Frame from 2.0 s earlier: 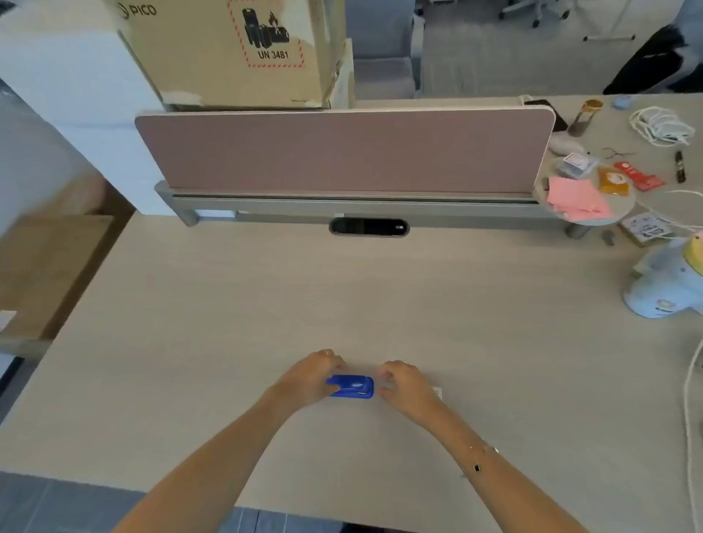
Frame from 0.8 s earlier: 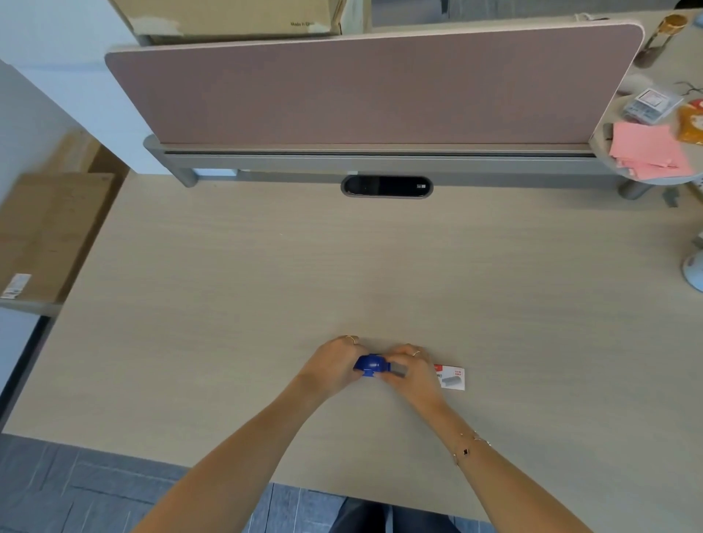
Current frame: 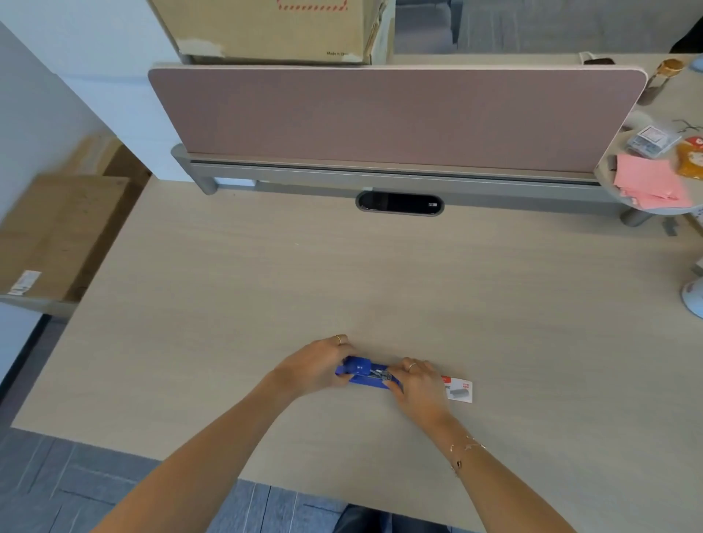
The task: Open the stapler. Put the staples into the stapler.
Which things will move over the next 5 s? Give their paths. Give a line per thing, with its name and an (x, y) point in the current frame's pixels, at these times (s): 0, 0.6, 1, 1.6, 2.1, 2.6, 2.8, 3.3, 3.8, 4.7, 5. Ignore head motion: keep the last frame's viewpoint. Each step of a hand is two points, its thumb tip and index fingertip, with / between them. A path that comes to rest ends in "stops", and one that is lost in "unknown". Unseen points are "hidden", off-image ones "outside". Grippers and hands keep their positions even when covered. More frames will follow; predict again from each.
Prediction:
blue stapler: (368, 374) (353, 372) (352, 370) (350, 369) (340, 370) stops
left hand: (348, 370)/(358, 358) (308, 365)/(314, 358) (290, 359)/(295, 355) (294, 366)/(297, 360) (348, 369)/(356, 330) (413, 396)/(416, 364) (423, 399)/(429, 368) (437, 391)/(428, 369) (419, 403)/(414, 385) (418, 392)/(416, 371) (412, 386)/(403, 363)
right hand: (390, 392)/(392, 382) (392, 393)/(392, 384) (391, 396)/(391, 386) (389, 380)/(391, 377) (418, 375)/(419, 359) (455, 400)/(456, 378) (458, 408)/(459, 382) (458, 400)/(458, 378) (462, 401)/(461, 378) (464, 401)/(464, 373) (450, 385)/(446, 376)

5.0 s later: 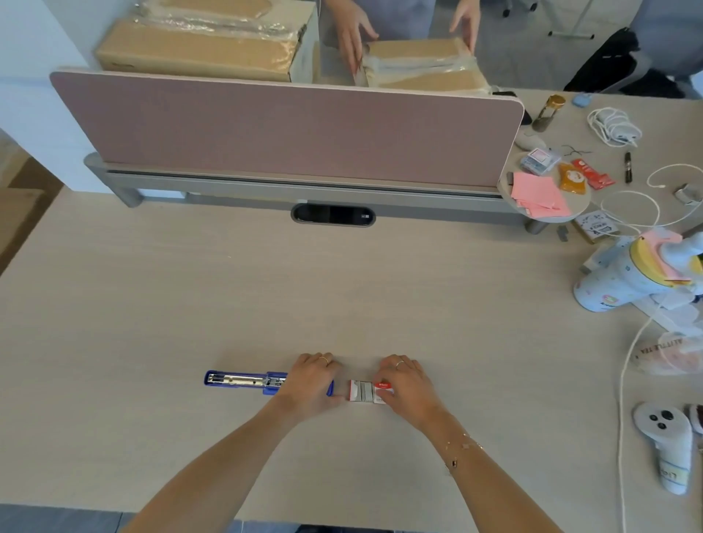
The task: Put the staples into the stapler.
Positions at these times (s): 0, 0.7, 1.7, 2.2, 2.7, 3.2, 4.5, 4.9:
blue stapler: (268, 381) (268, 381) (268, 381) (268, 381) (268, 381) (268, 381) (285, 384) (276, 383)
strip of silver staples: hidden hidden hidden (358, 383) (330, 374) (317, 378) (311, 385) (311, 385)
left hand: (344, 392)/(336, 370) (342, 394)/(339, 379) (356, 395)/(359, 387) (345, 391)/(346, 389) (314, 393)/(319, 383) (303, 391)/(305, 384) (280, 387)/(286, 369) (218, 388)/(226, 365)
right hand: (380, 388)/(376, 380) (373, 395)/(371, 381) (379, 387)/(377, 394) (363, 384)/(366, 392) (336, 375)/(338, 375) (322, 384)/(322, 377) (336, 410)/(336, 397) (329, 390)/(326, 376)

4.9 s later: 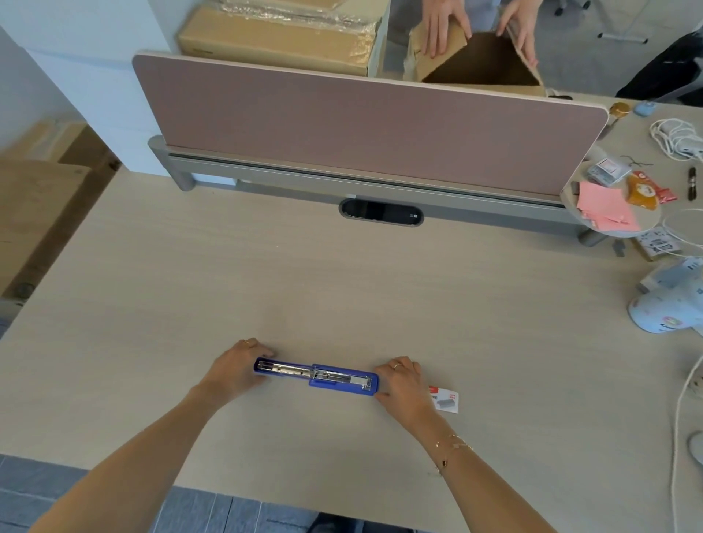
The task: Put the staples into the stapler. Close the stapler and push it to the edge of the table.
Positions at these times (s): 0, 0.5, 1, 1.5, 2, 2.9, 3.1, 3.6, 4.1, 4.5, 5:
blue stapler: (327, 376) (328, 376) (328, 375) (344, 376) (352, 383) (347, 381) stops
left hand: (267, 375)/(274, 354) (262, 374)/(267, 364) (270, 375)/(278, 349) (326, 380)/(334, 361) (348, 383)/(361, 368) (335, 377)/(344, 368) (336, 375)/(343, 367) (333, 375)/(340, 371) (316, 382)/(327, 362) (313, 380)/(325, 368) (314, 377)/(326, 368)
right hand: (376, 388)/(373, 374) (369, 381)/(366, 370) (373, 382)/(369, 376) (369, 383)/(367, 375) (371, 382)/(371, 384) (367, 383)/(370, 369) (368, 383)/(371, 369) (369, 383)/(372, 367) (370, 394)/(367, 366) (369, 410)/(372, 387) (372, 384)/(375, 373)

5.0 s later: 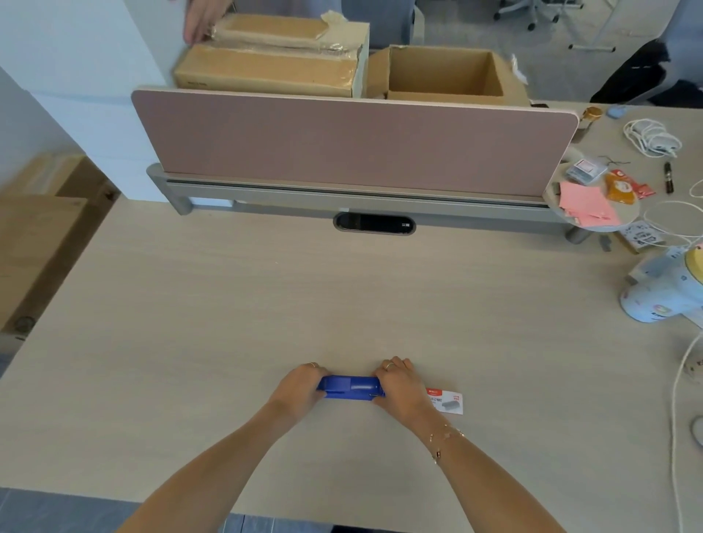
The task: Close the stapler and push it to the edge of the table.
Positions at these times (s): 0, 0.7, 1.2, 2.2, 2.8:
blue stapler: (351, 387) (383, 307) (392, 257) (390, 237) (391, 233)
left hand: (319, 387)/(330, 378) (355, 309)/(355, 308) (368, 258)/(370, 255) (369, 240)/(371, 232) (364, 235)/(368, 226)
right hand: (377, 390)/(379, 380) (405, 313)/(405, 301) (412, 262)/(410, 253) (408, 243)/(407, 233) (425, 246)/(424, 228)

